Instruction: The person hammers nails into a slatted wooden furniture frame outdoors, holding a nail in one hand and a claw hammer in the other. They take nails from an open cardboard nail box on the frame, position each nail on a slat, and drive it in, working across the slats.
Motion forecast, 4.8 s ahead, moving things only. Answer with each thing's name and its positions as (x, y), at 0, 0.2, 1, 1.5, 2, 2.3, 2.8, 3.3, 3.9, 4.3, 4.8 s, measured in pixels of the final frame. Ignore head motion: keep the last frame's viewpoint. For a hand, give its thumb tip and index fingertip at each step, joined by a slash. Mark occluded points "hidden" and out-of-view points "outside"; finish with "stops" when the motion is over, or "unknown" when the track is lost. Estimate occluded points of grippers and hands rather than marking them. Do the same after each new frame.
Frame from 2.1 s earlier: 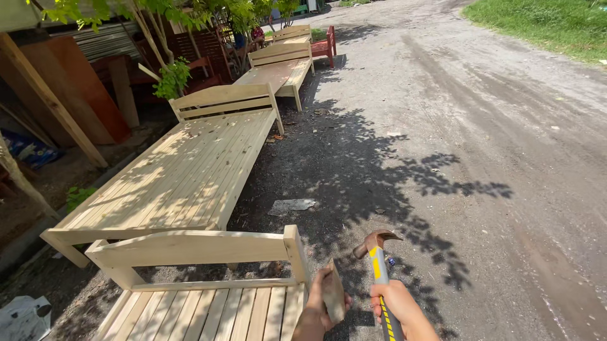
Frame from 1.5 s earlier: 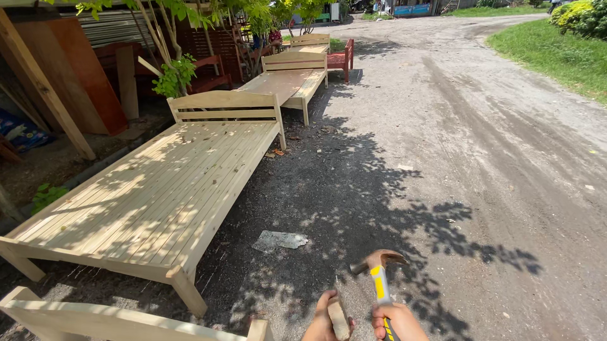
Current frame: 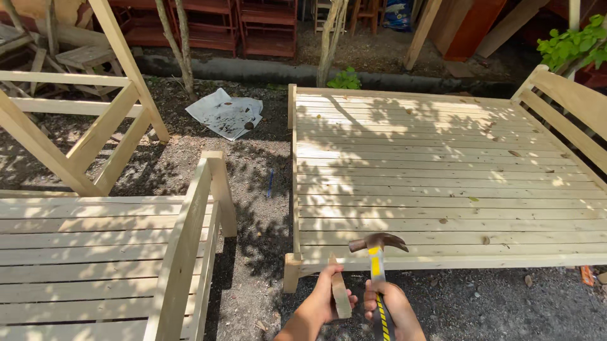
claw hammer with yellow and gray handle: (377, 271) (348, 230) (212, 140) (161, 132) (146, 117) (126, 128) (89, 163) (72, 194) (73, 201) (77, 197) (86, 181)
tapered wooden wedge block: (339, 289) (312, 253) (192, 162) (132, 153) (146, 151) (138, 160) (123, 194) (134, 209) (140, 210) (136, 212) (150, 218)
left hand: (340, 266)/(347, 281) (308, 227)/(320, 242) (174, 145)/(193, 154) (107, 142)/(119, 147) (123, 154)/(135, 153) (123, 160)/(125, 167) (118, 203)/(107, 202) (135, 217)/(118, 218) (140, 218)/(125, 220) (138, 218)/(129, 224) (152, 223)/(140, 230)
right hand: (370, 283)/(371, 289) (343, 241)/(342, 243) (211, 150)/(209, 150) (165, 140)/(165, 142) (157, 121)/(156, 125) (138, 129)/(137, 134) (107, 156)/(106, 160) (83, 179)/(85, 184) (83, 186)/(84, 190) (78, 186)/(88, 185) (88, 171)/(95, 176)

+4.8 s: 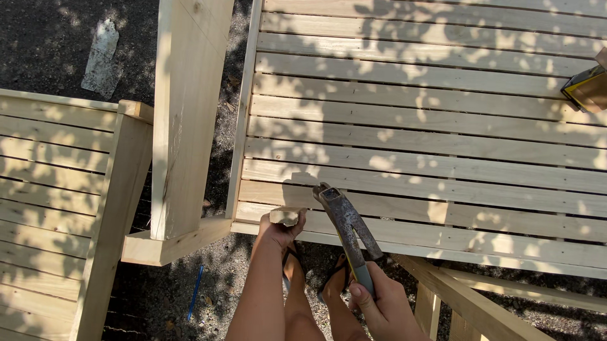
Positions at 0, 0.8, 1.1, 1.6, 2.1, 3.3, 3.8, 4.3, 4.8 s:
claw hammer with yellow and gray handle: (358, 265) (306, 281) (302, 271) (316, 277) (315, 271) (355, 247) (315, 271) (317, 258) (331, 251)
tapered wooden wedge block: (285, 217) (290, 219) (291, 219) (293, 221) (295, 221) (292, 217) (301, 215) (286, 214) (292, 211)
left hand: (281, 206)/(299, 202) (286, 208)/(304, 205) (280, 208)/(297, 204) (283, 208)/(303, 214) (274, 215)/(295, 210) (284, 202)/(304, 200) (282, 199)/(296, 195) (287, 199)/(303, 197) (286, 193)/(303, 197)
right hand: (352, 281)/(351, 282) (315, 293)/(327, 300) (309, 289)/(322, 297) (319, 290)/(327, 292) (320, 284)/(329, 292) (347, 263)/(345, 261) (322, 278)/(321, 277) (320, 273)/(332, 287) (333, 268)/(335, 277)

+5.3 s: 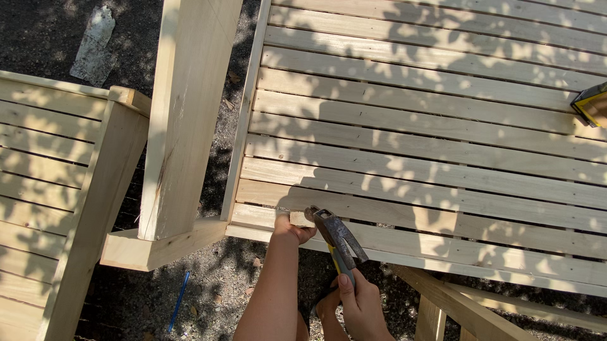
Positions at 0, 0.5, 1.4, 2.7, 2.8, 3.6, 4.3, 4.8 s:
claw hammer with yellow and gray handle: (342, 261) (360, 239) (399, 233) (378, 241) (381, 240) (386, 240) (390, 235) (341, 246)
tapered wooden wedge block: (299, 218) (306, 220) (311, 217) (282, 221) (283, 223) (269, 196) (310, 187) (319, 190)
left hand: (290, 198)/(311, 195) (291, 198)/(313, 204) (294, 202)/(314, 209) (269, 203)/(295, 214) (275, 218)/(287, 204) (272, 187)/(253, 183) (337, 186)/(315, 177) (331, 188)/(315, 176)
right hand: (342, 271)/(338, 285) (353, 234)/(351, 245) (390, 241)/(380, 236) (376, 239)/(369, 259) (381, 238)/(373, 257) (385, 238)/(381, 260) (394, 249)/(384, 263) (353, 263)/(352, 261)

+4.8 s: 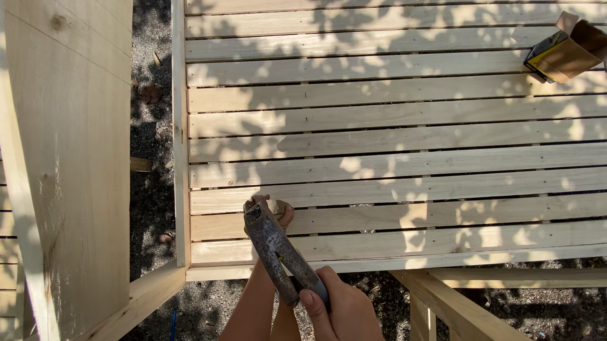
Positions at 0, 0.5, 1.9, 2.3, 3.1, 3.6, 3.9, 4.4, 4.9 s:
claw hammer with yellow and gray handle: (296, 273) (263, 298) (332, 206) (332, 220) (327, 216) (336, 224) (344, 229) stops
tapered wooden wedge block: (273, 207) (267, 214) (273, 204) (276, 203) (275, 203) (279, 212) (233, 216) (255, 190) (246, 186)
left hand: (286, 201)/(266, 192) (295, 203)/(270, 195) (295, 199)/(272, 191) (296, 198)/(270, 189) (296, 199)/(273, 191) (302, 208)/(277, 198) (238, 212)/(225, 205) (275, 187)/(252, 178) (269, 179)/(245, 176)
right hand: (309, 292)/(312, 284) (278, 300)/(293, 292) (326, 201)/(330, 217) (328, 218)/(330, 229) (326, 219)/(331, 238) (335, 223)/(329, 242) (346, 228)/(336, 249) (343, 227)/(334, 249) (341, 228)/(334, 249)

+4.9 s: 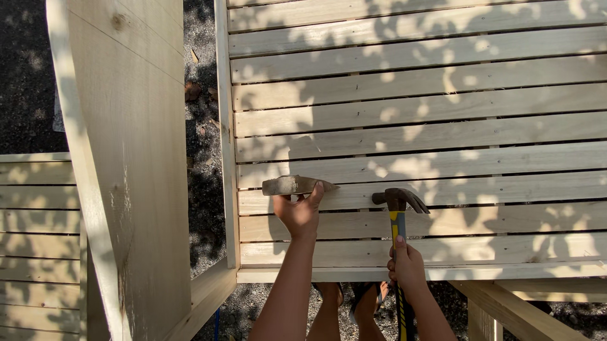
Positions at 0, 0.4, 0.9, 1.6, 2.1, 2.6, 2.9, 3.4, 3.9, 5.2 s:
claw hammer with yellow and gray handle: (398, 231) (397, 226) (392, 223) (478, 243) (399, 266) (357, 289) (365, 280) (391, 286) (372, 313) (379, 192)
tapered wooden wedge block: (298, 186) (315, 191) (327, 177) (351, 186) (338, 194) (334, 207) (332, 204) (331, 218) (328, 209) (327, 190)
left hand: (321, 177)/(296, 174) (340, 189)/(318, 177) (341, 185)/(332, 173) (337, 185)/(339, 173) (336, 191)/(333, 174) (335, 198)/(332, 183) (340, 196)/(332, 181) (333, 204)/(334, 192) (339, 206)/(329, 188) (325, 191)/(325, 176)
right hand: (397, 229)/(389, 252) (396, 227)/(391, 250) (399, 243)/(402, 266) (489, 254)/(461, 266) (405, 281)/(396, 279) (373, 302)/(372, 287) (379, 298)/(377, 287) (398, 300)/(394, 288) (376, 308)/(383, 300) (378, 192)/(379, 209)

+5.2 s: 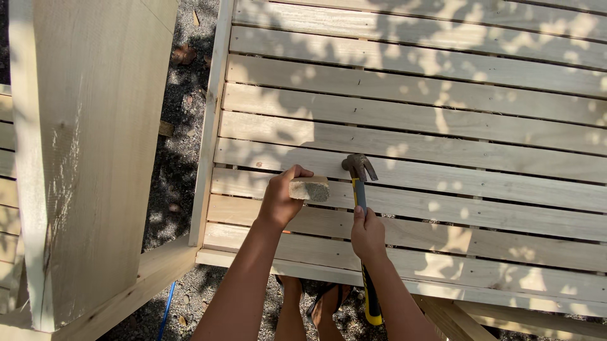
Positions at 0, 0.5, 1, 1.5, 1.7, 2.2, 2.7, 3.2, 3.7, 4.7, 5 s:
claw hammer with yellow and gray handle: (360, 200) (359, 189) (368, 186) (364, 195) (369, 194) (368, 200) (305, 192) (251, 161) (250, 155) (371, 206) (393, 213)
tapered wooden wedge block: (309, 189) (310, 181) (311, 170) (309, 162) (307, 165) (288, 165) (219, 211) (219, 210) (218, 206) (253, 170) (288, 147)
left hand: (307, 189)/(309, 174) (308, 186)/(308, 170) (308, 173)/(310, 165) (308, 162)/(317, 149) (308, 169)/(311, 153) (316, 157)/(278, 150) (243, 203)/(216, 192) (239, 205)/(208, 191) (236, 205)/(214, 194) (282, 166)/(255, 151) (321, 144)/(292, 133)
right hand: (360, 200)/(357, 217) (360, 195)/(359, 214) (366, 194)/(365, 214) (360, 190)/(357, 212) (371, 194)/(360, 215) (365, 198)/(358, 222) (303, 194)/(301, 213) (248, 164)/(260, 179) (249, 161)/(262, 178) (373, 203)/(361, 223) (394, 209)/(380, 229)

